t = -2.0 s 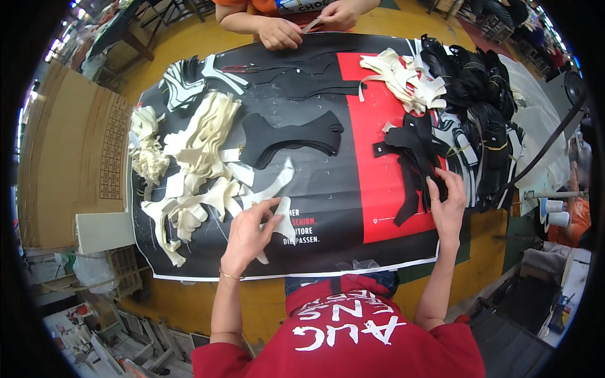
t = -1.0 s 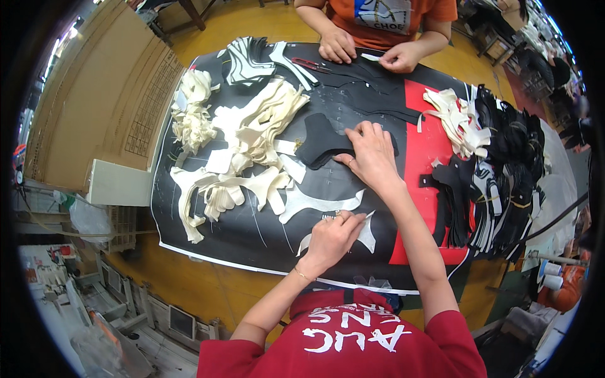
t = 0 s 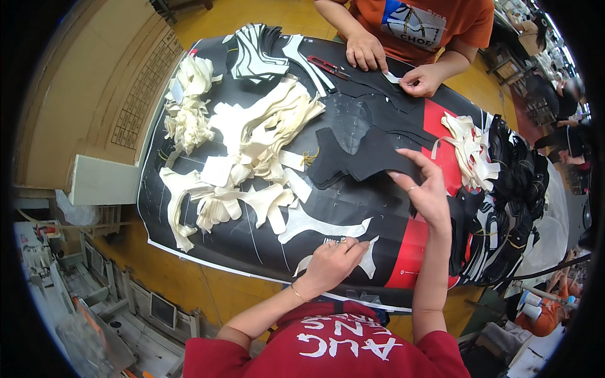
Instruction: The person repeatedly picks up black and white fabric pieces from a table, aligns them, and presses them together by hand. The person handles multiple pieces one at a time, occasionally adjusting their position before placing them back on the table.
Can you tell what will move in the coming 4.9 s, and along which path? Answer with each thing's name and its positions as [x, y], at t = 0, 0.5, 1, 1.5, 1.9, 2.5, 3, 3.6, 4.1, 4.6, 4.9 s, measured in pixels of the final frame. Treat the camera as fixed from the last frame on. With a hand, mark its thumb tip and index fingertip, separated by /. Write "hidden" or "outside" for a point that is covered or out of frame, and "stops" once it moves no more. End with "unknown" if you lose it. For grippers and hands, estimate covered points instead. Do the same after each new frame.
white Y-shaped fabric piece: [366, 260] [367, 259] [365, 259] [342, 268] [350, 270] [370, 264] [400, 273] [396, 262] [369, 255] [421, 269] [422, 269]
black Y-shaped fabric piece: [378, 156] [385, 180] [394, 199] [388, 253] [389, 255] [398, 267] stops
black Y-shaped fabric piece: [329, 159] [329, 159] [329, 159] [329, 159] [329, 159] [329, 159] [329, 159] [365, 154] [371, 146] [346, 141] [349, 141]
left hand: [360, 251]/[364, 243] [359, 251]/[362, 244] [360, 250]/[362, 242] [338, 260]/[341, 248] [345, 263]/[345, 252] [356, 265]/[353, 244] [360, 265]/[368, 237] [350, 165]/[358, 143] [363, 160]/[371, 130] [333, 122]/[328, 111] [334, 118]/[327, 112]
right hand: [390, 174]/[393, 154] [397, 200]/[401, 175] [410, 216]/[414, 195] [399, 262]/[404, 242] [386, 268]/[403, 235] [385, 262]/[376, 261] [415, 262]/[407, 260] [405, 247]/[408, 243] [376, 241]/[379, 237] [427, 256]/[429, 253] [430, 258]/[432, 256]

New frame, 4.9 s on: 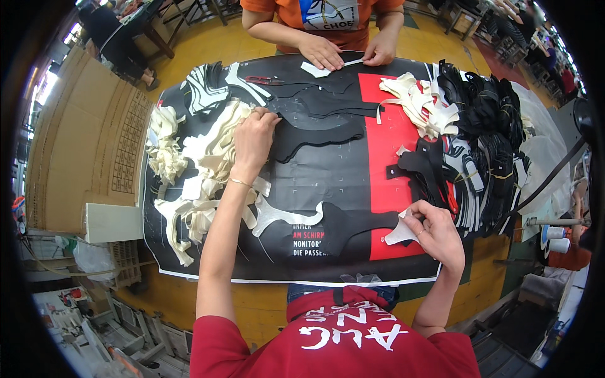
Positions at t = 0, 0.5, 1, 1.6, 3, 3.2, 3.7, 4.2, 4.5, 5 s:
white Y-shaped fabric piece: [402, 232] [403, 231] [404, 233] [409, 235] [336, 213] [328, 213] [324, 202] [319, 202] stops
black Y-shaped fabric piece: [301, 136] [302, 135] [327, 134] [341, 132] [314, 180] [314, 180] [315, 201] [310, 196] stops
left hand: [278, 120]/[271, 117] [287, 128]/[279, 122] [323, 148]/[320, 120] [339, 158]/[338, 134] [322, 213]/[313, 190] [318, 202]/[311, 188] [311, 192]/[306, 187] [306, 204]/[310, 181] stops
right hand: [405, 218]/[409, 215] [406, 218]/[410, 217] [408, 220]/[413, 218] [415, 221]/[417, 220] [323, 194]/[339, 203] [325, 198]/[335, 202] [321, 181]/[329, 188] stops

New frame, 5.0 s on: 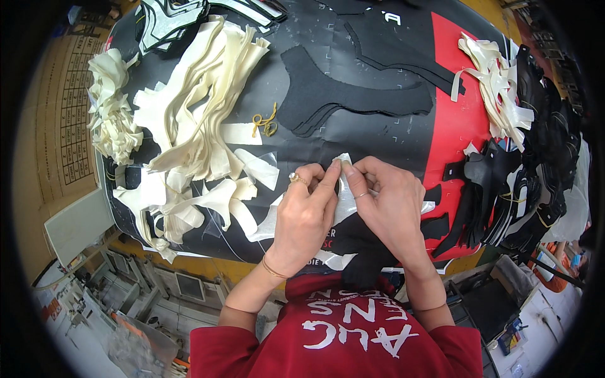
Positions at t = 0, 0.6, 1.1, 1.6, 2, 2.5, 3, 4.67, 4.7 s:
white Y-shaped fabric piece: [345, 197] [351, 192] [349, 190] [357, 182] [357, 178] [360, 174] [361, 177] [360, 183] [361, 186]
black Y-shaped fabric piece: [338, 191] [335, 194] [331, 190] [335, 185] [337, 180] [338, 177] [339, 178] [341, 186] [339, 190]
left hand: [327, 189]/[340, 162] [321, 190]/[333, 160] [319, 196]/[338, 157] [323, 190]/[340, 148] [328, 184]/[348, 141] [331, 182]/[347, 139] [332, 181]/[348, 138] [331, 198]/[344, 144] [332, 201]/[345, 149]
right hand: [351, 167]/[358, 177] [354, 186]/[374, 187] [352, 183]/[371, 193] [362, 215]/[358, 199] [356, 206]/[352, 196] [359, 207]/[351, 197] [359, 205]/[349, 197] [360, 206]/[376, 181] [364, 207]/[385, 179]

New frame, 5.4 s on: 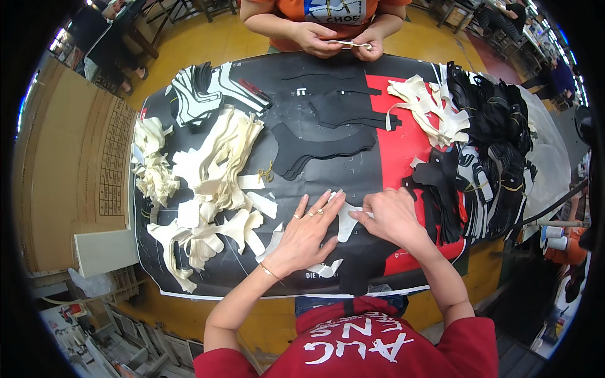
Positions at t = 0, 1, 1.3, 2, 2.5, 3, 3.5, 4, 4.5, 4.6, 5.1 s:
white Y-shaped fabric piece: [348, 216] [350, 212] [351, 212] [350, 212] [353, 213] [350, 212] [359, 214] stops
black Y-shaped fabric piece: [357, 230] [355, 198] [355, 199] [354, 199] [356, 202] [359, 227] [366, 226] stops
left hand: [332, 240]/[339, 195] [338, 242]/[333, 185] [339, 245]/[333, 185] [336, 232]/[337, 195] [329, 239]/[348, 214] [335, 236]/[352, 215] stops
right hand: [353, 216]/[373, 216] [346, 225]/[351, 189] [345, 225]/[351, 191] [346, 224]/[357, 192] [358, 217]/[370, 197] [345, 197]/[349, 188] [340, 193]/[345, 185] [343, 195]/[345, 187] [358, 206]/[355, 193] [349, 204]/[345, 184] [340, 194]/[338, 174]

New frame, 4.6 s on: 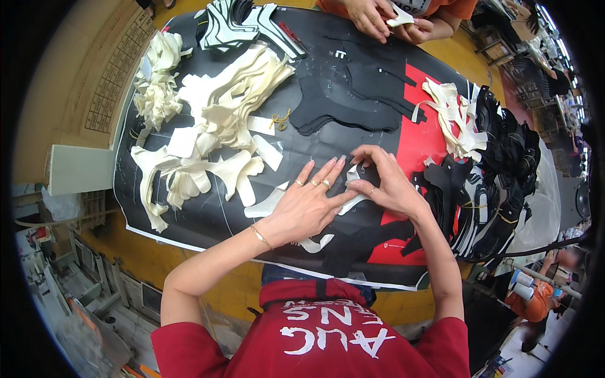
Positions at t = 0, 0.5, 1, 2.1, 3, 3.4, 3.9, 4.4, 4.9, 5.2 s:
white Y-shaped fabric piece: [356, 192] [360, 190] [356, 189] [331, 190] [322, 188] [319, 189] [320, 189] [319, 188] [321, 189] [325, 187]
black Y-shaped fabric piece: [367, 207] [365, 205] [365, 205] [330, 202] [332, 203] [330, 204] [335, 201] [337, 201] stops
left hand: [337, 208]/[358, 189] [335, 211]/[356, 192] [331, 213]/[353, 192] [326, 220]/[321, 169] [327, 219]/[335, 179] [326, 219]/[337, 180] [327, 219]/[337, 180] [328, 219]/[336, 179] [328, 217]/[339, 183] [327, 215]/[341, 177]
right hand: [355, 179]/[357, 158] [347, 167]/[352, 146] [345, 168]/[350, 153] [366, 186]/[393, 169] [355, 212]/[358, 205] [353, 216]/[355, 213] [360, 201]/[369, 196] [373, 183]/[381, 182] [372, 182]/[379, 185] [377, 185]/[385, 186]

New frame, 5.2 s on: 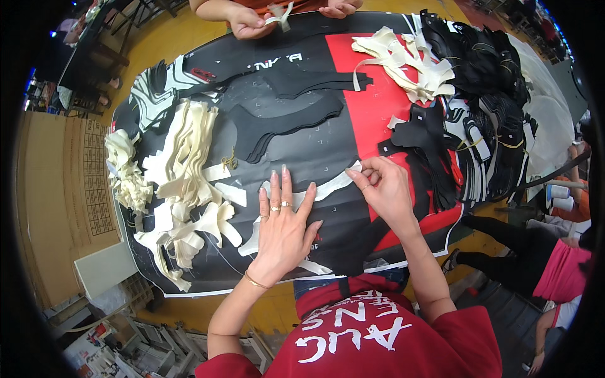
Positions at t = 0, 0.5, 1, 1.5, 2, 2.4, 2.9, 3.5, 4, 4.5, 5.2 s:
white Y-shaped fabric piece: [302, 198] [294, 197] [294, 195] [285, 193] [282, 192] [283, 192] [281, 193] [281, 193] [280, 192] [278, 188] [284, 193]
black Y-shaped fabric piece: [324, 202] [303, 206] [304, 204] [290, 180] [289, 178] [290, 178] [289, 180] [288, 180] [287, 178] [285, 175] [290, 180]
left hand: [317, 221]/[311, 182] [360, 220]/[350, 182] [355, 219]/[349, 183] [344, 181]/[333, 157] [334, 175]/[330, 154] [335, 177]/[333, 164] [332, 178]/[332, 162] [331, 178]/[335, 160] [330, 177]/[333, 161] [322, 171]/[322, 166] [335, 192]/[335, 175]
right hand: [352, 172]/[362, 168] [355, 169]/[367, 170] [347, 186]/[359, 183] [357, 200]/[362, 195] [347, 171]/[347, 164] [347, 170]/[347, 168] [344, 170]/[346, 167] [345, 170]/[345, 166] [344, 170]/[345, 167] [345, 171]/[344, 166] [344, 177]/[359, 176]

